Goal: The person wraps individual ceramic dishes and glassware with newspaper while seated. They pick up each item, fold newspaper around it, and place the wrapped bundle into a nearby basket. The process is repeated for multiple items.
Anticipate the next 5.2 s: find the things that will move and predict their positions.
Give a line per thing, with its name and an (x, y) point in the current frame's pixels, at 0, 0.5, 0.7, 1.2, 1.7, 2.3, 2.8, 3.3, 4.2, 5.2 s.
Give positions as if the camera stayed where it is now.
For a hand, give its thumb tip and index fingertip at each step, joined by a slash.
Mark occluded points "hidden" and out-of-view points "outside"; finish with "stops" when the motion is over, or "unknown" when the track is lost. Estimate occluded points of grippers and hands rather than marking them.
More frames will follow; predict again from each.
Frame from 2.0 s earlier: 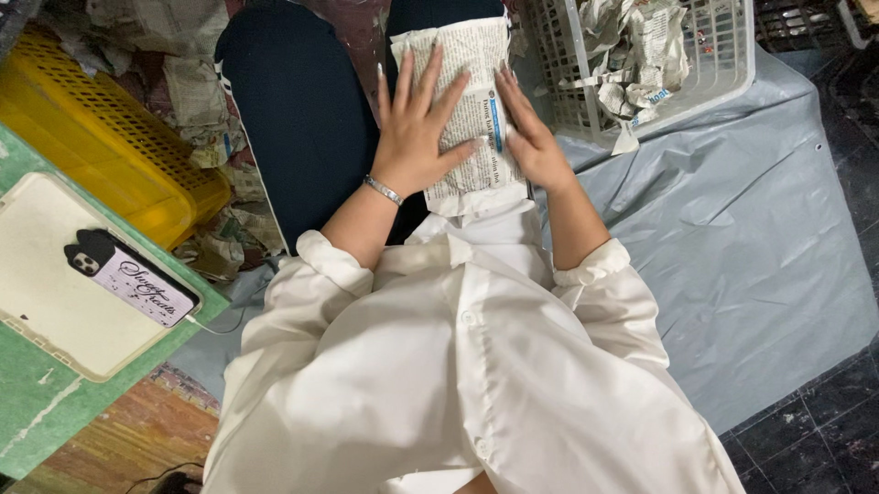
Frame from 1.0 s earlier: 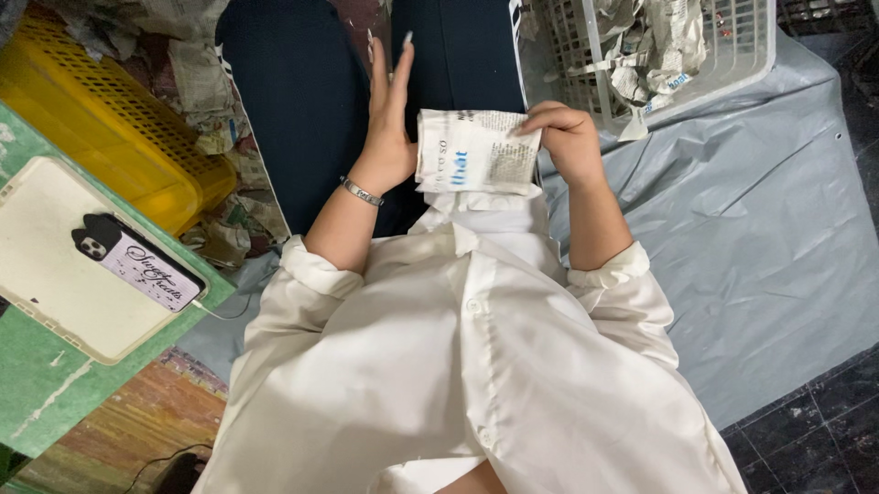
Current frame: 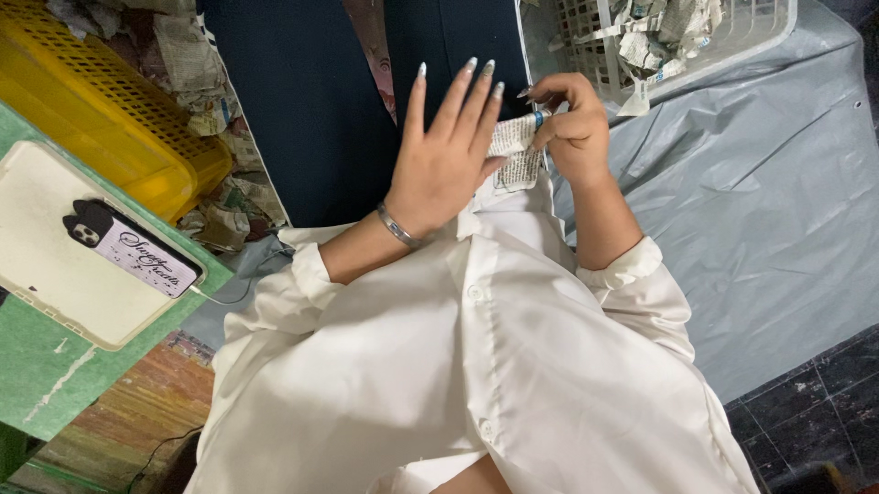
folded newspaper sheet: (497, 151) (474, 164) (476, 151) (491, 118) (491, 116) (497, 104) (466, 101) (466, 99) (470, 106) (479, 107)
left hand: (509, 163)/(496, 92) (464, 140)/(452, 134) (462, 128)/(453, 119) (500, 180)/(498, 96) (489, 157)/(485, 93) (497, 158)/(467, 72) (450, 109)/(451, 63) (440, 85)/(444, 50) (485, 174)/(464, 65) (456, 132)/(445, 132)
right hand: (532, 136)/(532, 143) (520, 119)/(532, 74) (544, 100)/(517, 76) (525, 79)/(521, 79) (548, 73)/(542, 64) (509, 111)/(514, 83) (481, 127)/(463, 107) (474, 158)/(460, 148) (489, 120)/(504, 102) (506, 123)/(508, 110)

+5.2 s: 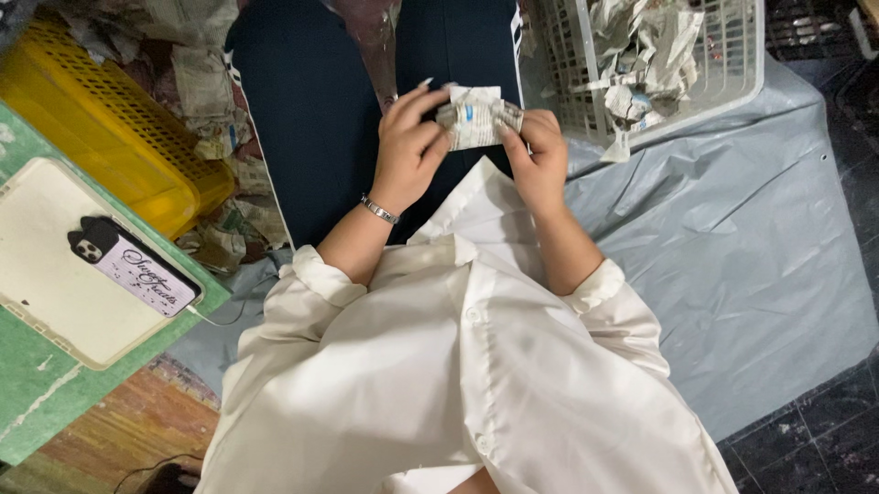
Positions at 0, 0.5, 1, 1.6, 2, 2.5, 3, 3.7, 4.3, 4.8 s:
folded newspaper sheet: (477, 118) (475, 149) (447, 101) outside outside outside outside outside outside outside
left hand: (455, 139)/(445, 139) (450, 165)/(429, 133) (423, 109)/(421, 96) outside outside outside outside outside outside outside
right hand: (501, 134)/(503, 122) (490, 156)/(510, 139) (464, 108)/(468, 72) outside outside outside outside outside outside outside

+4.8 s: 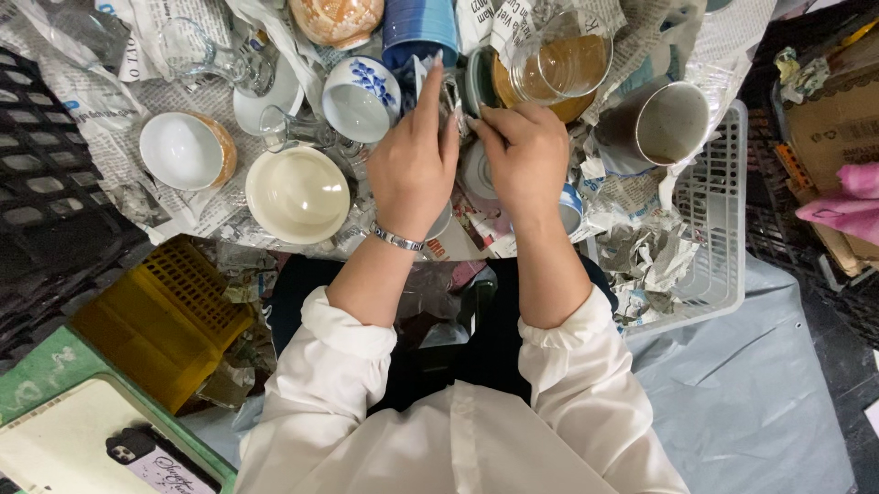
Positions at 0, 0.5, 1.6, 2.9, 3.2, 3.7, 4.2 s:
large crumpled newspaper sheet with blue headline: hidden hidden outside (447, 128) (445, 144) (465, 140) (412, 97)
gray-green saucer: (479, 85) (477, 74) (456, 44) hidden hidden hidden hidden
left hand: (451, 114)/(433, 63) (412, 109)/(404, 70) (346, 57)/(347, 30) (426, 151)/(437, 89) (425, 148)/(441, 90) (384, 126)/(423, 76) (370, 137)/(339, 60)
right hand: (476, 123)/(486, 112) (480, 117)/(490, 86) outside (462, 156)/(467, 143) (451, 164)/(468, 134) (553, 123)/(567, 107) (507, 156)/(537, 95)

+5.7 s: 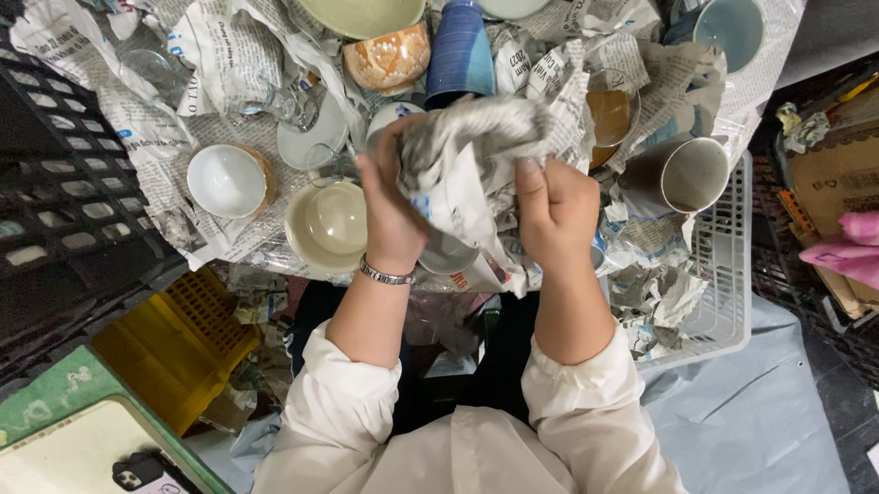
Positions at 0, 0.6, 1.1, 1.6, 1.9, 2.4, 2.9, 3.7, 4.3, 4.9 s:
large crumpled newspaper sheet with blue headline: (474, 165) (474, 159) (465, 157) (470, 164) (468, 168) (476, 181) (493, 174) (485, 147) (482, 131) (461, 132)
left hand: (365, 158)/(421, 114) (410, 172)/(404, 112) (368, 166)/(398, 134) (374, 147)/(421, 112) (382, 144)/(437, 107) (461, 207)/(442, 105) (449, 173)/(443, 119) (426, 163)/(436, 144) (482, 200)/(464, 153) (413, 155)/(424, 141)
right hand: (521, 162)/(531, 191) (536, 156)/(528, 189) (484, 194)/(506, 140) (477, 179)/(508, 135) (472, 195)/(486, 170) (503, 182)/(525, 165) (513, 215)/(573, 126) (612, 172)/(697, 177) (517, 163)/(556, 128) (586, 136)/(605, 106)

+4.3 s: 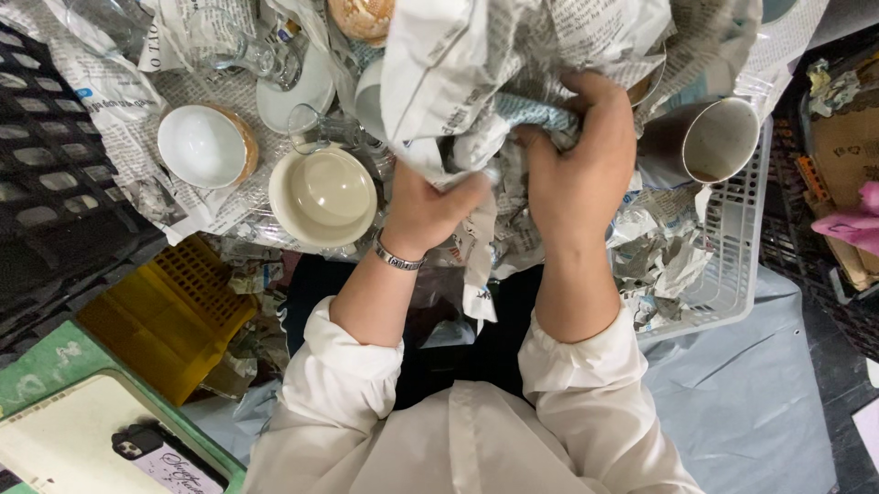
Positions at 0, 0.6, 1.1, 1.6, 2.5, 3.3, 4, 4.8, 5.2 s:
large crumpled newspaper sheet with blue headline: (488, 89) (463, 90) (421, 74) (356, 85) (235, 115) (223, 95) (356, 96) (548, 420) (541, 400)
small white bowl with turquoise center: hidden (500, 164) (491, 160) (482, 155) (550, 1) outside hidden hidden hidden
left hand: (485, 170)/(467, 115) (410, 117)/(422, 101) (378, 111)/(405, 159) (367, 137)/(365, 120) (206, 192)/(226, 167) (217, 165)/(253, 147) (356, 162)/(373, 137) (513, 400)/(496, 362) outside
right hand: (526, 127)/(573, 87) (605, 97)/(631, 61) (492, 149)/(517, 140) (511, 126)/(521, 118) (578, 25)/outside (545, 32)/(560, 1) (538, 231)/(686, 170) (602, 446)/(603, 420) (585, 426)/(586, 413)

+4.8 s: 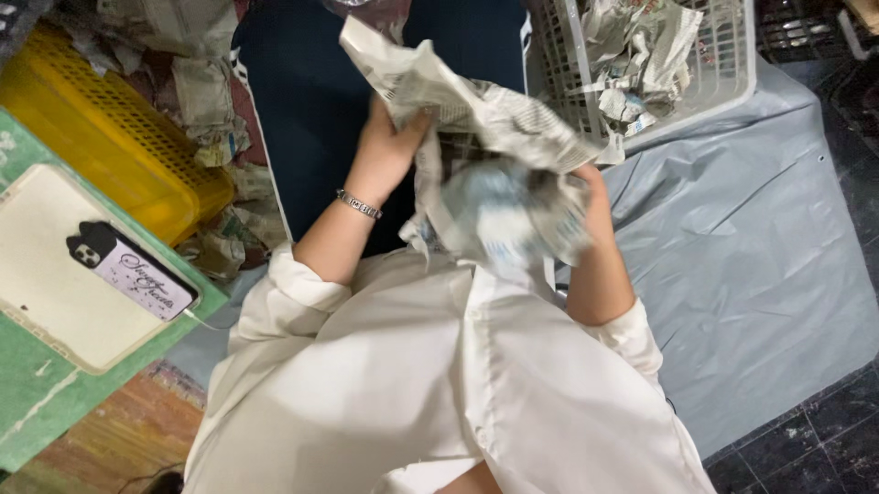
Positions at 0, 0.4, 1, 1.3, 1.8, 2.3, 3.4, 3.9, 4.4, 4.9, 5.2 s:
large crumpled newspaper sheet with blue headline: (481, 151) (484, 157) (485, 180) (486, 175) (479, 165) (493, 151) (535, 172) (543, 151) (517, 149) (502, 134) (495, 135)
left hand: (429, 112)/(408, 76) (427, 212)/(413, 194) (482, 226)/(449, 206) (450, 251)/(434, 243) (485, 204)/(522, 173) (484, 236)/(513, 146) (555, 263)/(563, 165) (530, 210)/(553, 165) (533, 200)/(527, 123) (478, 182)/(469, 146) (427, 148)/(408, 144)
right hand: (550, 181)/(550, 158) (537, 181)/(536, 166) (545, 167)/(538, 150) (548, 149)/(547, 139) (541, 162)/(536, 139) (559, 114)/(625, 65) (561, 170)/(558, 160) (571, 152)/(576, 139) (647, 195)/(717, 191) (511, 160)/(560, 101) (496, 181)/(573, 93)

